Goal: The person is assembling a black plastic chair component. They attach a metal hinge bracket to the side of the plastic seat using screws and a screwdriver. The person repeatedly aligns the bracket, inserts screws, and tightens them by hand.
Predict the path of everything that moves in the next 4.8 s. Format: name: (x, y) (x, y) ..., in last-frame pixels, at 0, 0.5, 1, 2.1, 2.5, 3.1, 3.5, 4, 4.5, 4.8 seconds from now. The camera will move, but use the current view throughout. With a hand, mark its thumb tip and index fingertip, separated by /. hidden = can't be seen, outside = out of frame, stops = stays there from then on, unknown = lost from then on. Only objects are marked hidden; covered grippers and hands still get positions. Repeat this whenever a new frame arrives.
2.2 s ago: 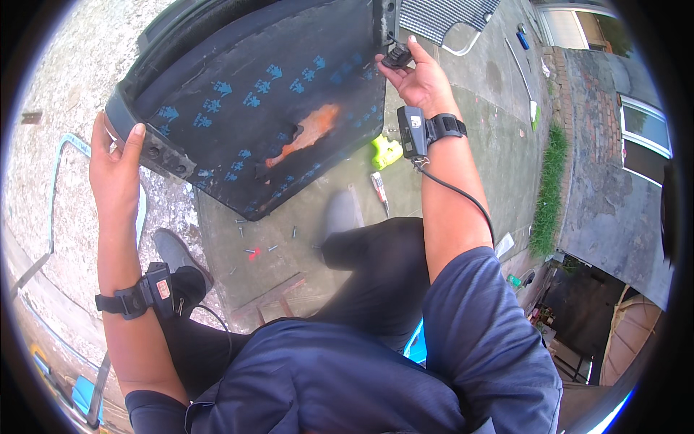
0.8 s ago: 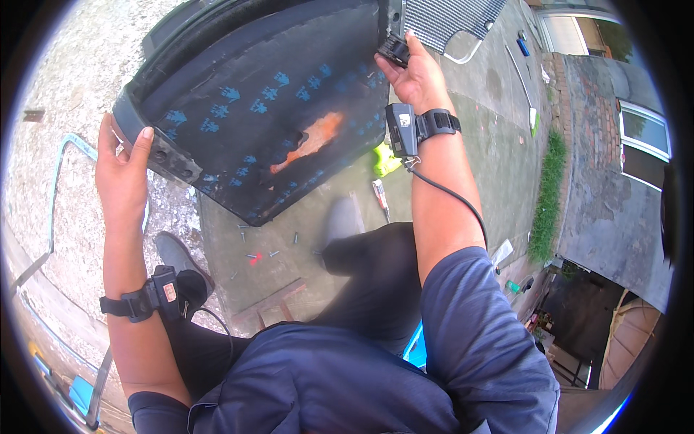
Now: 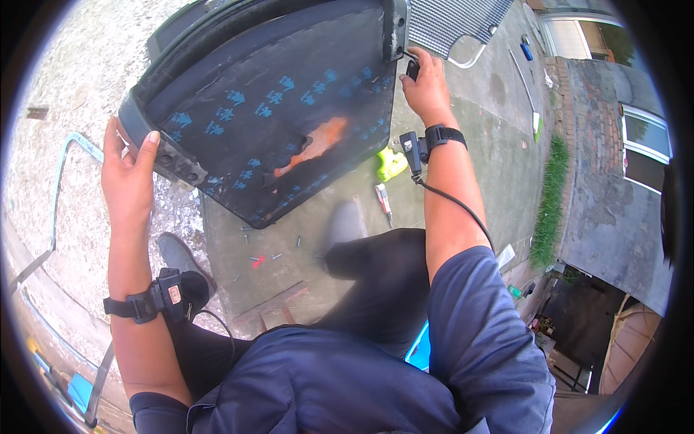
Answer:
small black hinge bracket: (412, 68) (414, 75) (415, 73) (416, 72) (420, 70) (420, 63) (423, 41) (404, 47) (401, 47) (394, 53)
right hand: (401, 77)/(414, 50) (402, 80)/(424, 76) (403, 78)/(422, 79) (427, 63)/(422, 71) (423, 65)/(429, 62) (423, 47)/(430, 46) (409, 54)/(448, 37) (396, 57)/(412, 32) (408, 30)/(412, 43) (406, 31)/(388, 46)

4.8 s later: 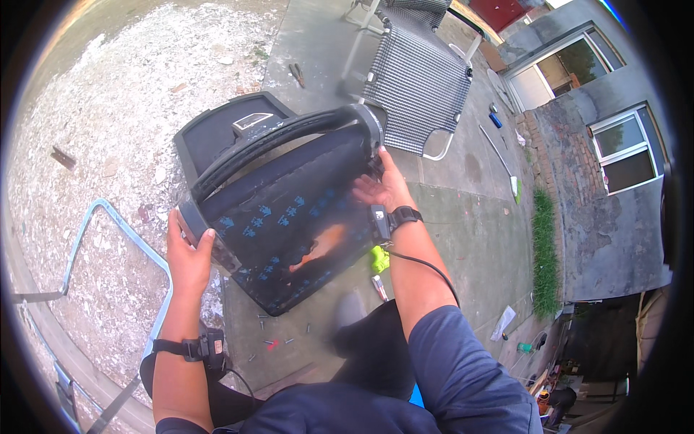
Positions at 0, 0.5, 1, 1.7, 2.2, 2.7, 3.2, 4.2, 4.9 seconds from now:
small black hinge bracket: (374, 167) (380, 180) (395, 179) (400, 162) (395, 166) (388, 171) (382, 176) (390, 157) (382, 173)
right hand: (380, 148)/(369, 161) (365, 183)/(378, 174) (390, 198)/(403, 183) (409, 138)/(402, 145) (372, 149)/(376, 146) (362, 174)/(363, 163) (366, 179)/(374, 174) (396, 136)/(397, 136) (364, 197)/(358, 183)

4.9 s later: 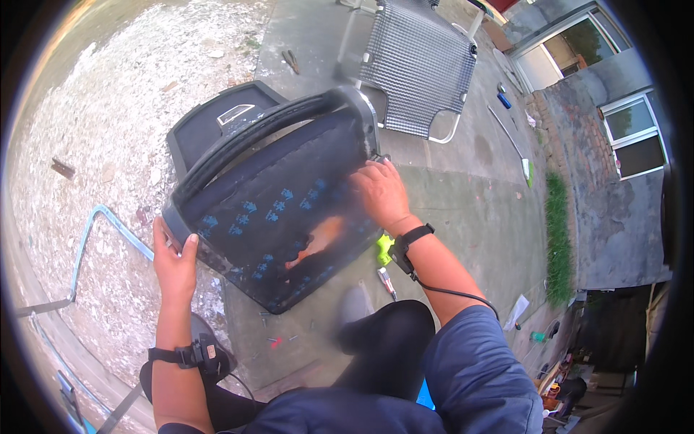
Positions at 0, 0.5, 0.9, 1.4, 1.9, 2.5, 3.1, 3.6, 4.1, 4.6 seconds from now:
small black hinge bracket: (381, 161) (381, 168) (395, 163) (395, 156) (387, 135) (382, 152) (376, 168) (398, 160) (398, 154) (387, 134)
right hand: (361, 187)/(354, 173) (369, 171)/(375, 171) (388, 176)/(403, 154) (403, 147)/(398, 150) (381, 130)/(389, 124) (362, 177)/(358, 169) (368, 168)/(374, 170) (393, 176)/(409, 154) (406, 146)/(403, 147) (383, 140)/(388, 121)

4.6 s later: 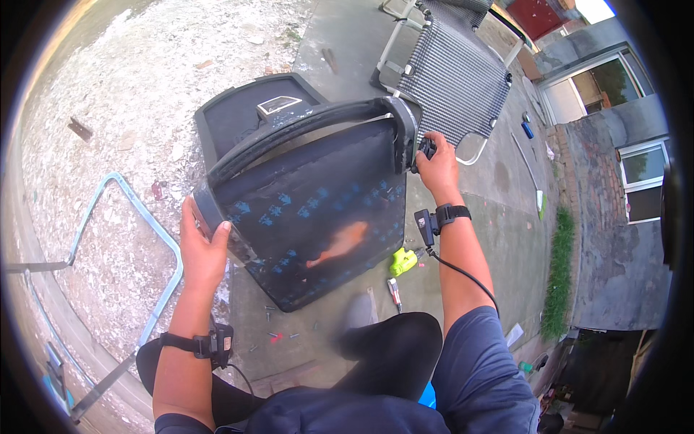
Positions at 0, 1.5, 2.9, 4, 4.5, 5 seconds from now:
small black hinge bracket: (426, 150) (424, 182) (427, 153) (409, 158) (414, 163) (414, 162)
right hand: (422, 154)/(429, 137) (417, 195)/(435, 164) (419, 165)/(430, 135) (419, 146)/(404, 156) (416, 155)/(409, 164) (430, 149)/(414, 159)

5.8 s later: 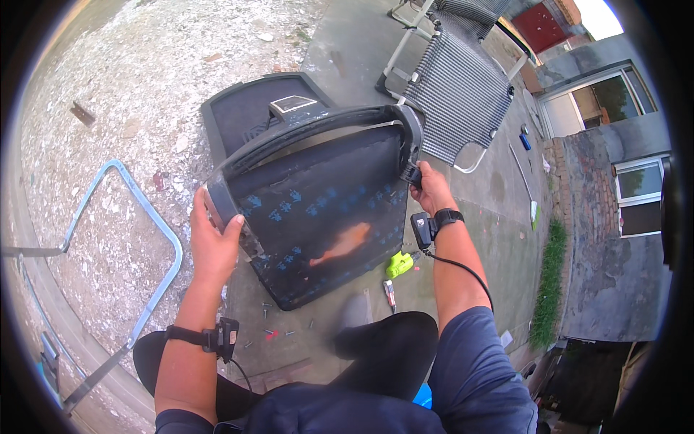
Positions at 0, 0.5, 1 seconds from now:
small black hinge bracket: (412, 175) (411, 188) (430, 178)
right hand: (419, 162)/(414, 169) (407, 177)/(405, 182) (423, 192)/(437, 168)

